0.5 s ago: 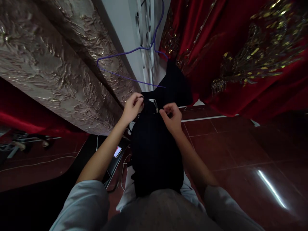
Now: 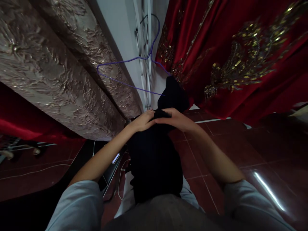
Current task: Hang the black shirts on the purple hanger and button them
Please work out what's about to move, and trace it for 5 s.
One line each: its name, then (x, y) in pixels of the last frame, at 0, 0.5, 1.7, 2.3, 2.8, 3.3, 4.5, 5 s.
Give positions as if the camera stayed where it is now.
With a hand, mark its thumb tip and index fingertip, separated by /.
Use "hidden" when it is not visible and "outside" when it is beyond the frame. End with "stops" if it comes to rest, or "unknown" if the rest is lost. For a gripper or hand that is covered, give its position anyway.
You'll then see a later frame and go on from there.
black shirt: (155, 141) (153, 142) (150, 136) (151, 132) (158, 117) (155, 117) (146, 143) (151, 119)
purple wire hanger: (148, 62) (148, 62) (148, 62) (154, 60) (152, 56) (152, 59) (118, 109) (123, 44)
left hand: (158, 119)/(160, 119) (144, 115)/(147, 114) (119, 90)/(116, 95) (131, 77)/(136, 75) (133, 66)/(132, 63) (129, 77)/(131, 70) (118, 120)/(120, 123) (108, 81)/(107, 70)
right hand: (156, 120)/(157, 120) (152, 96)/(147, 90) (169, 97)/(171, 100) (172, 101)/(169, 90) unknown

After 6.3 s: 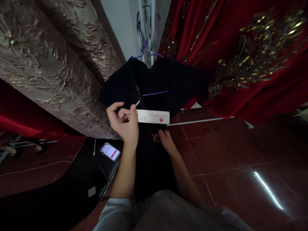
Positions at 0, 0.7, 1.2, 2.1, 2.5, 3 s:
black shirt: (151, 127) (151, 122) (153, 116) (153, 127) (152, 145) (155, 145)
left hand: (134, 106)/(124, 104) (144, 115)/(143, 109) (154, 121)/(152, 125) (104, 86)/(108, 91) (147, 104)/(145, 104) (148, 109)/(155, 112)
right hand: (157, 128)/(155, 137) (158, 127)/(159, 137) (154, 84)/(153, 94) (141, 110)/(146, 114) (161, 122)/(165, 120) (151, 101)/(152, 106)

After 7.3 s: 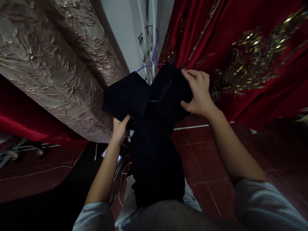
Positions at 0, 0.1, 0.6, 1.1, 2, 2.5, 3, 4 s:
black shirt: (153, 125) (153, 127) (150, 125) (154, 122) (154, 123) (153, 127) (156, 131) (155, 144)
left hand: (131, 114)/(126, 108) (131, 115)/(126, 111) (136, 130)/(128, 124) (156, 133)/(154, 131) (154, 130)/(152, 129) (154, 92)/(150, 86) (117, 97)/(118, 97) (149, 118)/(153, 117)
right hand: (178, 102)/(181, 72) (168, 106)/(175, 84) (156, 131)/(155, 136) (155, 130)/(157, 136) (157, 109)/(156, 115) (159, 80)/(159, 90) (145, 112)/(152, 116) (145, 103)/(143, 96)

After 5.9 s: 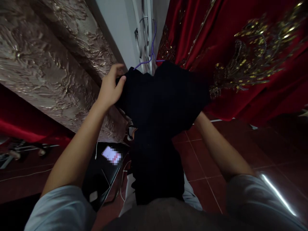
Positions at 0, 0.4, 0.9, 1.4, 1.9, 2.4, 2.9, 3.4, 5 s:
black shirt: (156, 122) (162, 119) (157, 126) (151, 143) (152, 116) (149, 126) (148, 123) (148, 124) (150, 134)
purple wire hanger: (151, 62) (159, 51) (138, 65) (123, 108) (130, 40) (137, 62) stops
left hand: (126, 78)/(127, 68) (137, 79)/(136, 71) (132, 84)/(137, 85) (113, 122)/(116, 123) (122, 106)/(124, 96) (144, 123)/(146, 118) (148, 132)/(139, 126) (151, 133)/(150, 135) unknown

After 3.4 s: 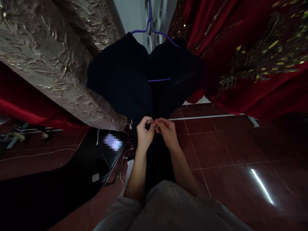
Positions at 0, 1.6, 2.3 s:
black shirt: (152, 112) (154, 123) (157, 134)
right hand: (156, 119)/(155, 126) (153, 111)/(154, 119) (160, 94)/(163, 93)

